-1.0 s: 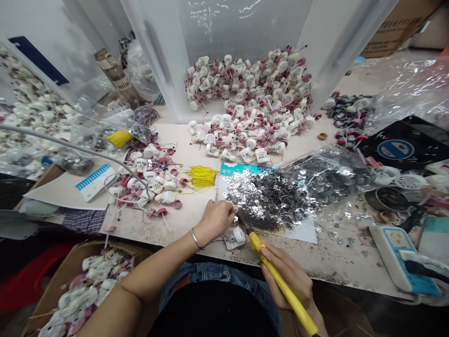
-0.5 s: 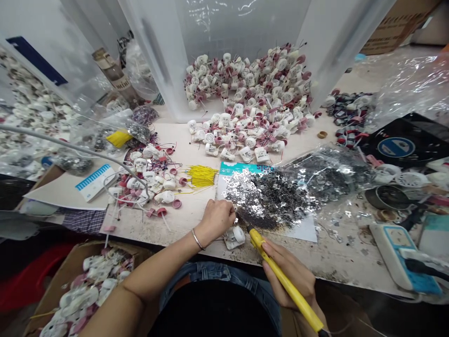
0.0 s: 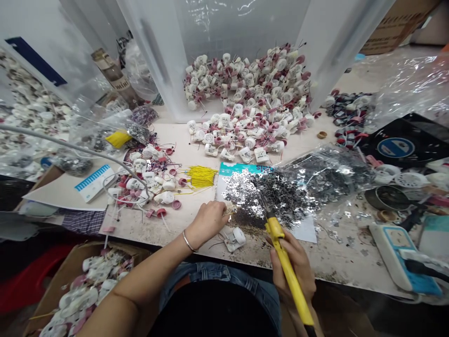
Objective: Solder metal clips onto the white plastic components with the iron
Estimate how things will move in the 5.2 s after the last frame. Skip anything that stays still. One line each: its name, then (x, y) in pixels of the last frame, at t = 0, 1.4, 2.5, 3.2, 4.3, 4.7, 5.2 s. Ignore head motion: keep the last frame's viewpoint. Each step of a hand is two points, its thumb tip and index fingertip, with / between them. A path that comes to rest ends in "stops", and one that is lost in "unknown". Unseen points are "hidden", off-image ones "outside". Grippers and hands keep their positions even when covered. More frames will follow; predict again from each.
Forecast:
yellow soldering iron: hidden (259, 245) (276, 289) (275, 289) (260, 240) (265, 257) (273, 262)
white plastic component with wires: (235, 239) (237, 222) (236, 225) (237, 226) hidden hidden hidden
left hand: (227, 215)/(226, 217) (232, 229)/(235, 231) (226, 230)/(230, 238) (225, 231)/(227, 239) unknown

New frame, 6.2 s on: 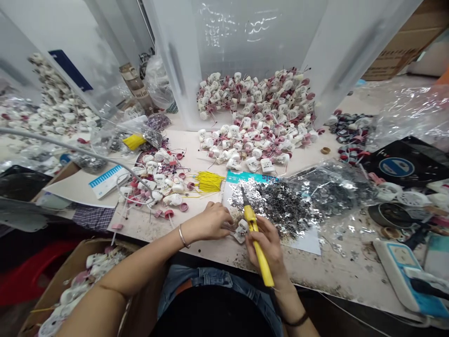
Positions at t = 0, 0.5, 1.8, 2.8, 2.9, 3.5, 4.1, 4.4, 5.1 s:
yellow soldering iron: (257, 245) (260, 242) (286, 283) (294, 294) (297, 289) (265, 249) (274, 256) (276, 257) (297, 280)
white plastic component with wires: (241, 230) (243, 230) (246, 230) (249, 229) (248, 230) (245, 235) (243, 244) stops
left hand: (229, 229)/(232, 227) (219, 213)/(226, 232) (237, 234)/(237, 239) (239, 233)/(241, 236) (239, 233)/(240, 236) (234, 223)/(235, 226) (236, 223)/(236, 227) stops
right hand: (252, 237)/(248, 237) (253, 233)/(251, 237) (277, 276)/(277, 261) (293, 301)/(289, 281) (292, 291)/(303, 273) (251, 237)/(252, 240) (261, 242)/(262, 249) (263, 243)/(264, 251) (283, 270)/(279, 254)

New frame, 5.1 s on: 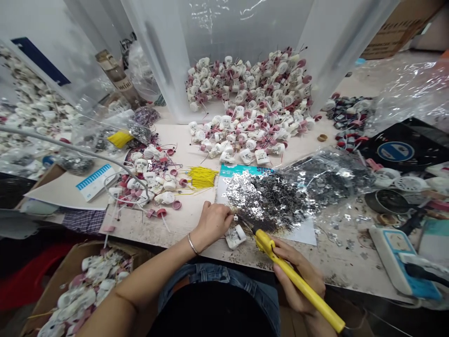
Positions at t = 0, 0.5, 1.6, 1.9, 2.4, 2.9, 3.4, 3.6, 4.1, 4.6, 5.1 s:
yellow soldering iron: (292, 275) (287, 276) (297, 277) (307, 275) (270, 225) (299, 258) (284, 261) (283, 260) (291, 274) (301, 283) (293, 294)
left hand: (232, 215)/(229, 221) (232, 215)/(230, 222) (236, 221)/(234, 224) (235, 215)/(234, 214) (234, 210)/(233, 211) (246, 221)/(245, 225) (252, 223)/(251, 228) (243, 220)/(245, 220) (206, 188)/(206, 191) (222, 202)/(224, 204) (241, 223)/(239, 229)
right hand: (278, 264)/(273, 249) (275, 264)/(265, 247) (280, 258)/(290, 248) (288, 255)/(299, 246) (269, 225)/(261, 220) (279, 241)/(280, 243) (272, 244)/(271, 249) (271, 246)/(270, 251) (273, 253)/(279, 245) (283, 263)/(295, 251) (283, 286)/(282, 269)

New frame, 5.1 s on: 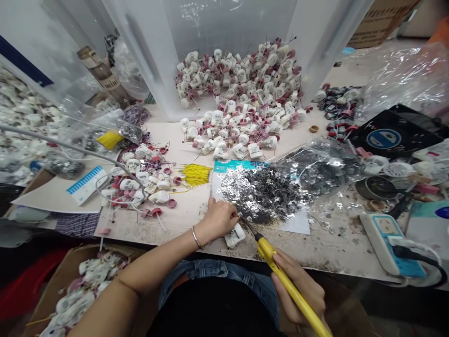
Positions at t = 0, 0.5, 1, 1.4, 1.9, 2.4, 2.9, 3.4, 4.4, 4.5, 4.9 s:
yellow soldering iron: (287, 283) (281, 283) (293, 278) (267, 251) (260, 242) (246, 241) (257, 247) (276, 289) (272, 288) stops
white plastic component with wires: (235, 236) (235, 236) (235, 236) (235, 238) (235, 230) (228, 228) (229, 227) (231, 220) stops
left hand: (236, 217)/(235, 224) (235, 217)/(235, 223) (232, 219)/(231, 223) (246, 223)/(247, 225) (215, 240)/(225, 238) (225, 231)/(228, 234) (221, 235)/(225, 237) (224, 229)/(227, 233) stops
right hand: (278, 276)/(276, 260) (276, 276)/(272, 261) (276, 263)/(286, 249) (249, 237)/(254, 246) (243, 230)/(247, 235) (233, 231)/(234, 236) (244, 236)/(245, 236) (279, 294)/(270, 277) (275, 290)/(263, 272) (276, 290)/(263, 271) (273, 289)/(259, 271)

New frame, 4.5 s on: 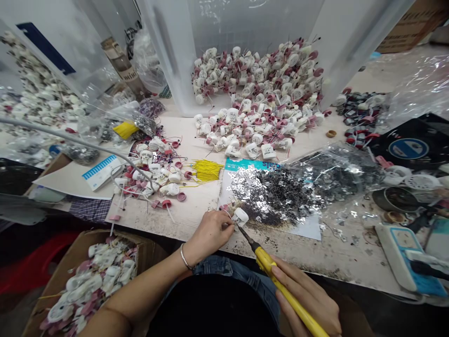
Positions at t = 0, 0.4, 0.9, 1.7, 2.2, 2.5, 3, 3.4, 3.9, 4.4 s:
yellow soldering iron: (283, 288) (282, 288) (281, 256) (271, 232) (279, 247) (290, 251) (305, 264) (295, 261) (254, 233) (252, 237)
white plastic component with wires: hidden hidden hidden hidden hidden (226, 150) (232, 151) (223, 215) (234, 221) (235, 224)
left hand: (233, 225)/(237, 230) (233, 224)/(236, 231) (232, 224)/(236, 231) (138, 243)/(129, 245) (227, 158)/(233, 152) (225, 153)/(229, 148) (230, 159)/(233, 147) (228, 216)/(223, 217) (226, 231)/(231, 216) (223, 213)/(223, 232)
right hand: (286, 290)/(276, 270) (283, 289)/(272, 270) (265, 245)/(266, 241) (256, 219)/(259, 226) (264, 231)/(267, 241) (274, 234)/(278, 247) (287, 244)/(292, 260) (277, 240)/(282, 254) (244, 227)/(245, 231) (245, 228)/(243, 232)

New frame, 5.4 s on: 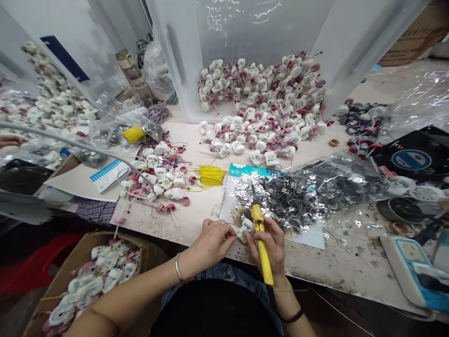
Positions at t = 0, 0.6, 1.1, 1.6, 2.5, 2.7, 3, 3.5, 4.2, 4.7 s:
yellow soldering iron: (262, 243) (291, 294) (289, 295) (295, 273) (289, 269) (302, 278) (295, 277) (299, 278) (270, 240) (281, 255)
left hand: (234, 238)/(234, 242) (241, 231)/(241, 237) (240, 230)/(240, 237) (246, 241)/(244, 226) (240, 214)/(240, 218) (241, 213)/(239, 217) (240, 214)/(238, 218) (240, 213)/(239, 219) (236, 217)/(234, 221) (218, 178)/(219, 183)
right hand: (248, 233)/(252, 238) (290, 298)/(288, 283) (291, 300)/(282, 280) (277, 257)/(280, 251) (270, 251)/(273, 239) (285, 266)/(282, 251) (281, 266)/(273, 248) (283, 265)/(283, 246) (265, 234)/(258, 228) (270, 240)/(267, 241)

